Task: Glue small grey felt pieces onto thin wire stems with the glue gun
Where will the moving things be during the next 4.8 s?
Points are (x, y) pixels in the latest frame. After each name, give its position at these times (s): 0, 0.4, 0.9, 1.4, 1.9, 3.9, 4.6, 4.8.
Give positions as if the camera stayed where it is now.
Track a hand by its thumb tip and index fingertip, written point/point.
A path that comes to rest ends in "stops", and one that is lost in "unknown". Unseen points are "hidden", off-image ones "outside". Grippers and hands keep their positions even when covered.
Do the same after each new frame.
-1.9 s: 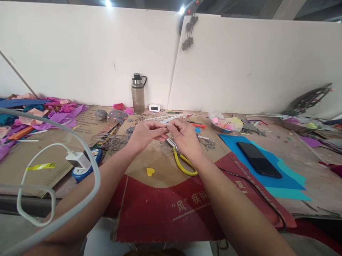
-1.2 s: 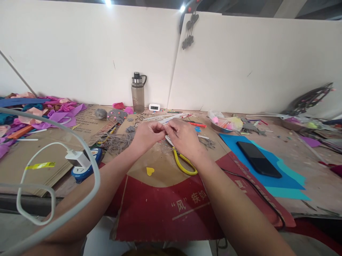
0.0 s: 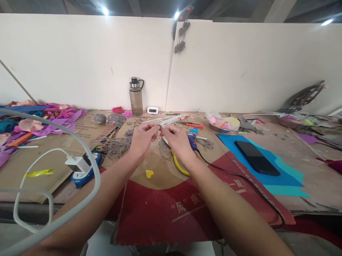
blue hot glue gun: (191, 141) (191, 141) (191, 141) (191, 141) (191, 141) (190, 125) (169, 122) (168, 124)
small grey and yellow felt piece on a thin stem: (161, 129) (162, 129) (163, 130) (163, 132) (161, 132) (144, 120) stops
left hand: (161, 127)/(159, 130) (162, 128)/(159, 129) (164, 129)/(163, 131) (163, 129)/(162, 132) (161, 130)/(159, 132) (144, 118)/(143, 121) stops
right hand: (162, 128)/(163, 136) (163, 128)/(165, 128) (165, 131)/(167, 132) (164, 131)/(167, 133) (164, 132)/(163, 133) (185, 132)/(188, 131) (167, 134)/(167, 130) (166, 135)/(166, 133)

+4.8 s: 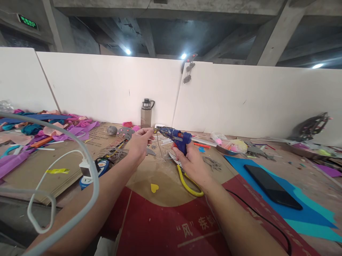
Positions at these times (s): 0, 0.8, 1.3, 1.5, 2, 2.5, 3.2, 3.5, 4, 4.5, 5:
blue hot glue gun: (177, 137) (176, 138) (176, 138) (175, 138) (176, 137) (176, 137) (175, 138) (175, 138) (185, 136) (193, 147) (201, 159)
small grey and yellow felt piece on a thin stem: (156, 131) (156, 132) (155, 131) (156, 131) (155, 131) (155, 131) (156, 131) (156, 131) (153, 131) (161, 134) (170, 140)
left hand: (155, 129)/(153, 133) (156, 130)/(154, 134) (155, 129)/(153, 133) (156, 129)/(154, 133) (155, 129)/(154, 133) (155, 129)/(154, 133) (156, 129)/(155, 132) (156, 129)/(155, 133) (154, 129)/(150, 132) (161, 133)/(160, 135) (169, 139)/(168, 141)
right hand: (175, 147)/(175, 145) (174, 149)/(173, 147) (174, 148)/(174, 146) (174, 148)/(173, 146) (175, 149)/(175, 146) (175, 149)/(175, 146) (174, 149)/(174, 145) (174, 149)/(173, 144) (182, 143)/(182, 143) unknown

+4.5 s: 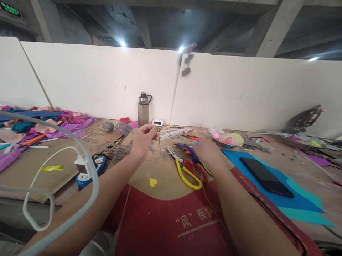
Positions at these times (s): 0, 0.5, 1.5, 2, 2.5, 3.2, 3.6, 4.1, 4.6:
blue hot glue gun: (189, 139) (197, 151) stops
small grey and yellow felt piece on a thin stem: (159, 129) (167, 135) (171, 137) (173, 139) (169, 139) (173, 144) (170, 143) (170, 140) (169, 138)
left hand: (159, 127)/(158, 130) (167, 134)/(166, 136) (170, 136)/(170, 138) (173, 140)/(173, 139) (168, 140)/(167, 143) (171, 143)/(172, 144) (168, 145)/(171, 145) (166, 142)/(168, 142) (170, 138)/(167, 138)

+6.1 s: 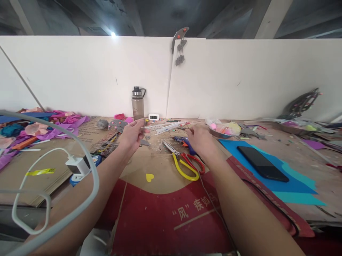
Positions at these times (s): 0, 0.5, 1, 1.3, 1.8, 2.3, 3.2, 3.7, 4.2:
blue hot glue gun: (186, 144) (186, 139) (175, 121) (168, 124) (165, 127) stops
right hand: (186, 129)/(185, 135) (187, 144)/(191, 145) (173, 135)/(172, 129) (170, 138)/(165, 133) (169, 139)/(164, 135) (168, 140)/(164, 137) (166, 139)/(165, 137) (166, 139)/(165, 136) (165, 139)/(163, 133)

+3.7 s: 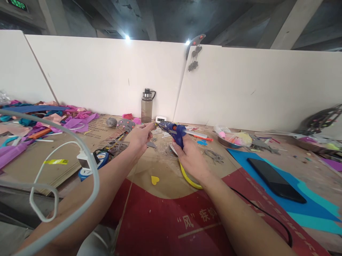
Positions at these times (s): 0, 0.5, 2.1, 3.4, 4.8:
blue hot glue gun: (174, 131) (175, 131) hidden (199, 149) (199, 149)
small grey and yellow felt piece on a thin stem: (156, 124) (156, 125) (158, 126) (170, 132) (173, 137)
left hand: (157, 125)/(154, 128) (156, 125)/(154, 128) (157, 125)/(156, 128) (169, 133)/(167, 134) (175, 137)/(173, 140)

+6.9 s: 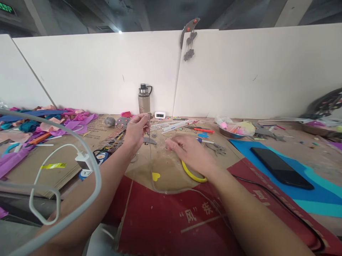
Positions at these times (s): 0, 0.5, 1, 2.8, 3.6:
blue hot glue gun: (199, 141) (199, 141) (199, 141) hidden (176, 121)
right hand: (167, 140)/(172, 153) (170, 136)/(170, 137) (144, 161)/(143, 167) unknown

